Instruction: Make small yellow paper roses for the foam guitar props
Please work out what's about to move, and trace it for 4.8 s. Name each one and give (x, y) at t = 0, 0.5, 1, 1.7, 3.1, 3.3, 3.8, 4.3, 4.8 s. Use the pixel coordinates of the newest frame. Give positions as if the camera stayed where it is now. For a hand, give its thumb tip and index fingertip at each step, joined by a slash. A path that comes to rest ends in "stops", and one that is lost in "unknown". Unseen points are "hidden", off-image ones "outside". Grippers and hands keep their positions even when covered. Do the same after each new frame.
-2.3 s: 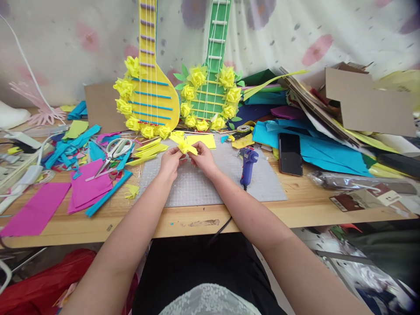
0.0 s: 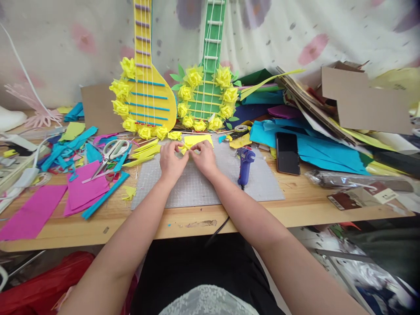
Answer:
left hand: (187, 152)/(183, 147) (185, 153)/(186, 151) (184, 151)/(183, 151) (185, 152)/(184, 152) (184, 151)/(178, 142) (184, 151)/(176, 142) (187, 153)/(177, 141) (183, 148)/(180, 149) (183, 149)/(183, 149)

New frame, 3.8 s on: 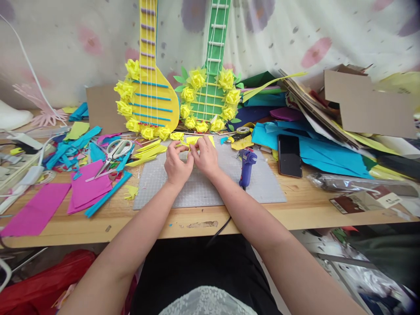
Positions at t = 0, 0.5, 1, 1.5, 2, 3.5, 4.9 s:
unfinished yellow paper flower: (188, 148) (187, 146) (186, 146) (186, 146) (186, 148) (186, 148) (177, 148)
left hand: (190, 154)/(180, 141) (185, 149)/(182, 150) (186, 150)/(185, 150) (183, 149)/(186, 150) (184, 151)/(184, 149) (181, 150)/(182, 149) (174, 151)/(168, 147)
right hand: (191, 144)/(194, 149) (190, 146)/(190, 149) (190, 147)/(189, 150) (190, 147)/(189, 150) (190, 148)/(188, 150) (192, 149)/(188, 146) (206, 141)/(203, 138)

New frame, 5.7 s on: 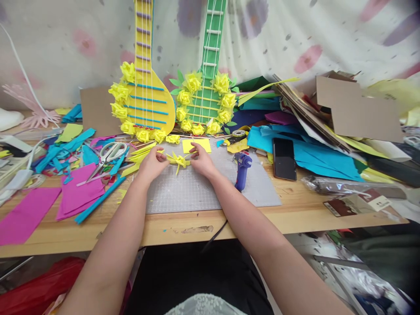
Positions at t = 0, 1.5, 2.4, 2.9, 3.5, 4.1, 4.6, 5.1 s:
unfinished yellow paper flower: (178, 162) (183, 157) (181, 156) (180, 154) stops
thin wooden stick: (192, 154) (192, 151) (197, 148) (187, 138) (187, 136) hidden hidden hidden
left hand: (169, 162)/(164, 151) (179, 160)/(174, 152) (177, 160)/(176, 156) (175, 157)/(175, 157) (176, 157)/(176, 157) (176, 153)/(175, 152) (175, 155)/(175, 153) (176, 158)/(176, 147)
right hand: (193, 161)/(190, 144) (192, 159)/(188, 143) (191, 154)/(190, 141) (185, 160)/(182, 144) (189, 156)/(181, 140) (178, 156)/(177, 156) (181, 156)/(179, 154) (183, 157)/(180, 154)

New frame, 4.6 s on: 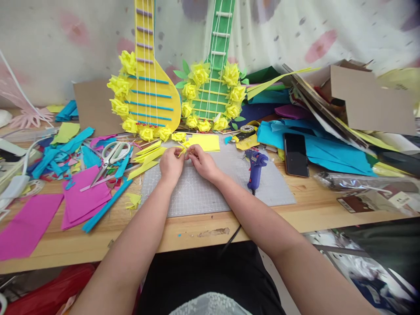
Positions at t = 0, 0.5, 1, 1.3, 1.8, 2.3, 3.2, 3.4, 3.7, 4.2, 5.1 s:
unfinished yellow paper flower: (184, 151) (187, 151) (192, 150) (191, 150) (193, 150) (195, 146) (195, 144) (196, 144) (195, 144) (195, 146) (195, 154)
left hand: (183, 154)/(182, 151) (185, 158)/(184, 145) (189, 155)/(190, 148) (188, 155)/(190, 146) (188, 154)/(190, 147) (191, 152)/(193, 144) (191, 150)/(194, 144) (190, 150)/(194, 144) (190, 150)/(194, 144) (190, 151)/(194, 146) (191, 157)/(193, 154)
right hand: (190, 155)/(188, 153) (193, 156)/(189, 153) (195, 152)/(192, 150) (196, 152)/(192, 150) (195, 152)/(192, 150) (198, 150)/(195, 146) (199, 150)/(197, 143) (200, 149)/(197, 143) (198, 149)/(196, 143) (201, 150)/(196, 143) (200, 155)/(196, 150)

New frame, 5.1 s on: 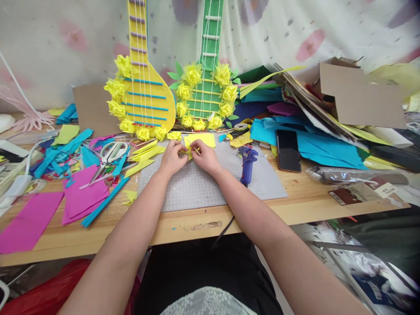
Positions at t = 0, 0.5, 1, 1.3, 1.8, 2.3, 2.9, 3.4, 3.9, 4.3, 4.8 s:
unfinished yellow paper flower: (189, 152) (187, 145) (188, 138) (183, 137) (184, 143) (188, 148) (183, 143) (182, 138) (182, 138) (182, 137) (179, 138)
thin wooden stick: (196, 151) (197, 150) hidden hidden hidden hidden (185, 154) (184, 153) (184, 152) stops
left hand: (186, 155)/(187, 152) (181, 145)/(183, 149) (187, 145)/(186, 146) (184, 145)/(182, 146) (184, 146)/(183, 142) (187, 148)/(186, 144) (183, 144)/(181, 143) (182, 141)/(178, 144) (181, 139)/(180, 142) (181, 141)/(180, 141) (181, 144)/(180, 142)
right hand: (193, 152)/(190, 148) (194, 151)/(190, 146) (191, 153)/(183, 149) (187, 153)/(181, 151) (189, 150)/(188, 150) (195, 150)/(191, 150) (186, 152)/(189, 154) (185, 152)/(190, 156) stops

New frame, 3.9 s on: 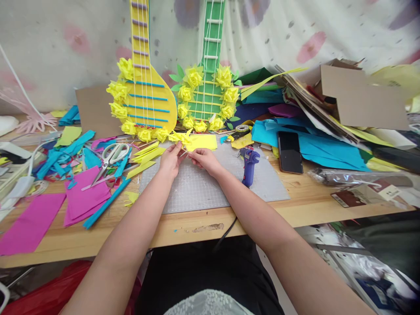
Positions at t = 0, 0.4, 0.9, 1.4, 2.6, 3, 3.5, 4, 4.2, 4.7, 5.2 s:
left hand: (183, 141)/(181, 144) (183, 143)/(182, 143) (182, 145)/(182, 144) (182, 141)/(180, 144) (182, 143)/(181, 146) (184, 149)/(180, 146) (181, 151)/(175, 144) stops
right hand: (186, 152)/(190, 158) (187, 150)/(191, 157) (187, 150)/(189, 159) (185, 152)/(193, 157) (192, 149)/(195, 155) stops

